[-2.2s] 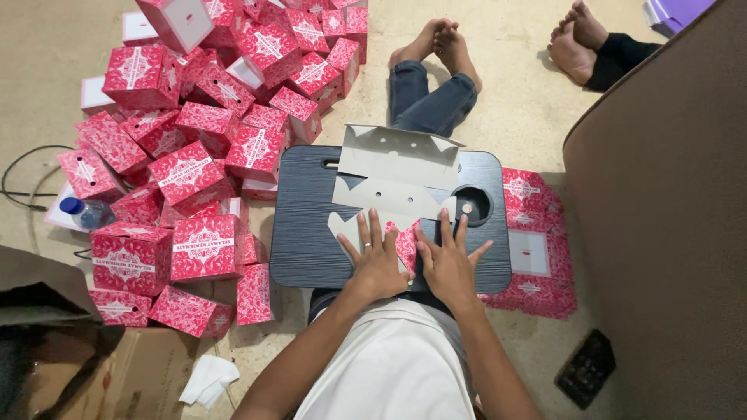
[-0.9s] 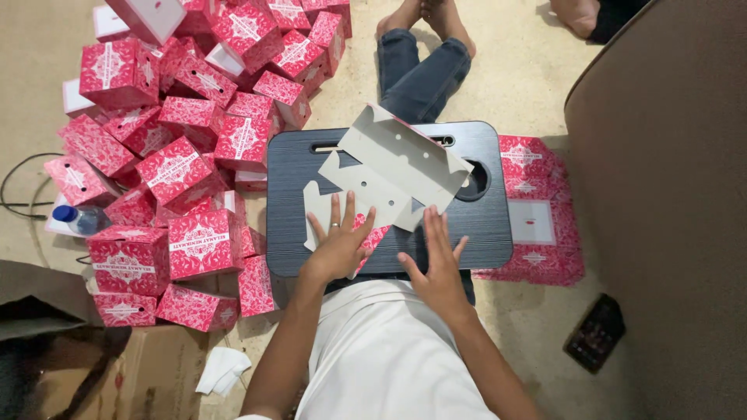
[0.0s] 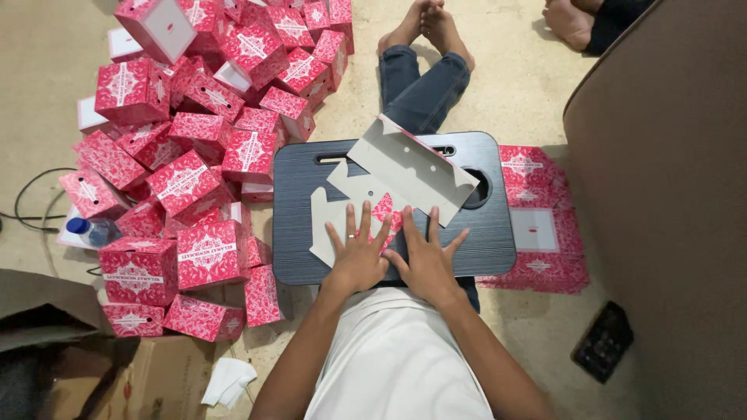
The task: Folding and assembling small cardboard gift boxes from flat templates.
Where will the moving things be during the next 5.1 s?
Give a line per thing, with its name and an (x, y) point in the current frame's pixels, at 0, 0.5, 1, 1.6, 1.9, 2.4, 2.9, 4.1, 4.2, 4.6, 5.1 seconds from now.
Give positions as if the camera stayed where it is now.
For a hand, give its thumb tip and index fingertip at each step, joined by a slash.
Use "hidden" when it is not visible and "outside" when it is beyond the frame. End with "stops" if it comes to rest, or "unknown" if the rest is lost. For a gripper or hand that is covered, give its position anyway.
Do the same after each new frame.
pink patterned cardboard box template: (388, 198) (383, 194) (374, 211) (383, 208) (385, 211) (380, 211) (380, 210) (366, 216) stops
left hand: (384, 262)/(390, 218) (383, 258)/(390, 216) (397, 252)/(397, 218) (426, 276)/(400, 218) (429, 283)/(409, 216) (396, 232)/(398, 201) (400, 241)/(404, 215) (374, 250)/(387, 234) (372, 250)/(388, 235) (377, 252)/(387, 235) (383, 254)/(388, 233)
right hand: (386, 252)/(406, 208) (386, 249)/(391, 202) (405, 263)/(413, 216) (429, 259)/(454, 218) (437, 256)/(470, 216) (427, 234)/(452, 203) (413, 239)/(419, 204) (463, 298)/(446, 265) (466, 280)/(451, 261) (450, 244)/(465, 228) (442, 250)/(452, 234)

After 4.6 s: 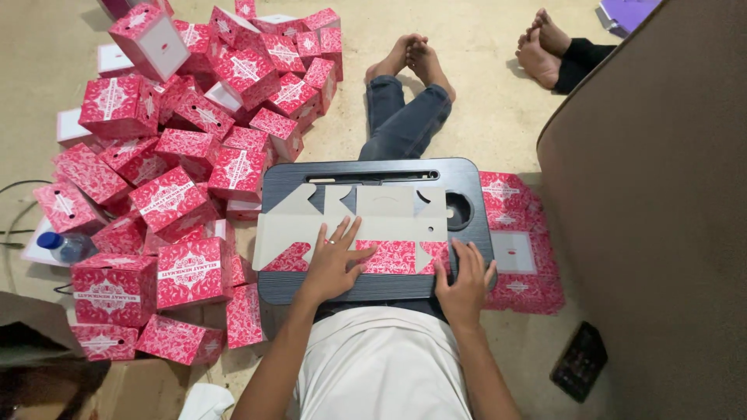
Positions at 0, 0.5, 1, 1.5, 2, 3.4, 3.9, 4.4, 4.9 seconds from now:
pink patterned cardboard box template: (355, 229) (355, 230) (355, 231) (358, 207) (357, 194) (371, 186) (390, 195) (388, 196) (387, 201)
left hand: (366, 270)/(375, 253) (371, 272)/(376, 251) (369, 270)/(378, 254) (370, 253)/(349, 226) (366, 253)/(347, 219) (379, 253)/(363, 218) (379, 255)/(358, 216) (379, 265)/(360, 218) (379, 265)/(369, 227)
right hand: (436, 263)/(451, 247) (429, 268)/(438, 252) (443, 279)/(436, 259) (371, 303)/(368, 287) (380, 290)/(382, 266) (367, 290)/(391, 242) (376, 299)/(407, 247) (376, 287)/(418, 230) (361, 267)/(399, 213)

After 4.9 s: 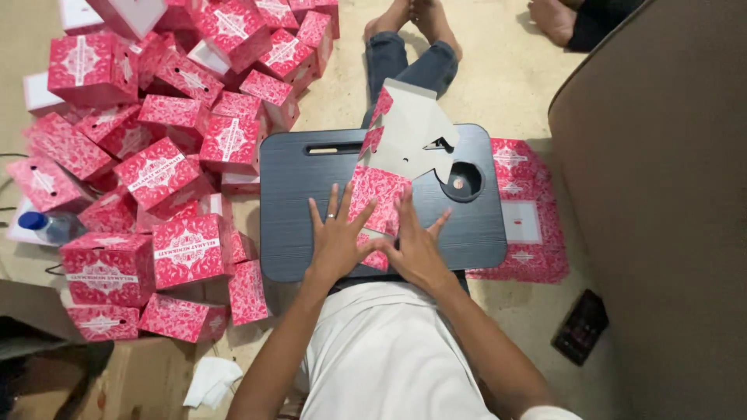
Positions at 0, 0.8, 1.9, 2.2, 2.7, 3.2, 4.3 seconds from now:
pink patterned cardboard box template: (397, 173) (386, 171) (390, 189) (388, 192) (389, 193) (370, 216) (370, 218)
left hand: (387, 240)/(376, 200) (385, 207)/(386, 183) (398, 217)/(384, 184) (402, 213)/(383, 184) (402, 213)/(384, 176) (385, 233)/(383, 225) (385, 241)/(381, 230)
right hand: (369, 243)/(410, 186) (361, 242)/(368, 204) (378, 259)/(396, 209) (383, 249)/(405, 198) (387, 225)/(420, 182) (421, 284)/(421, 228) (432, 231)/(476, 187)

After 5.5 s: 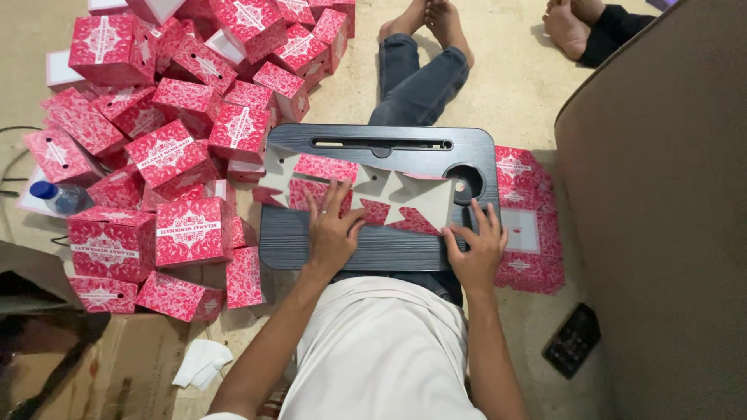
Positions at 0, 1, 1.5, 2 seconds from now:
pink patterned cardboard box template: (356, 192) (333, 190) (338, 199) (362, 183)
left hand: (366, 218)/(366, 213) (377, 252)/(363, 231) (376, 257)/(381, 249) (382, 252)/(390, 246)
right hand: (443, 230)/(450, 229) (402, 229)/(403, 204) (417, 219)/(419, 203) (445, 195)/(435, 193)

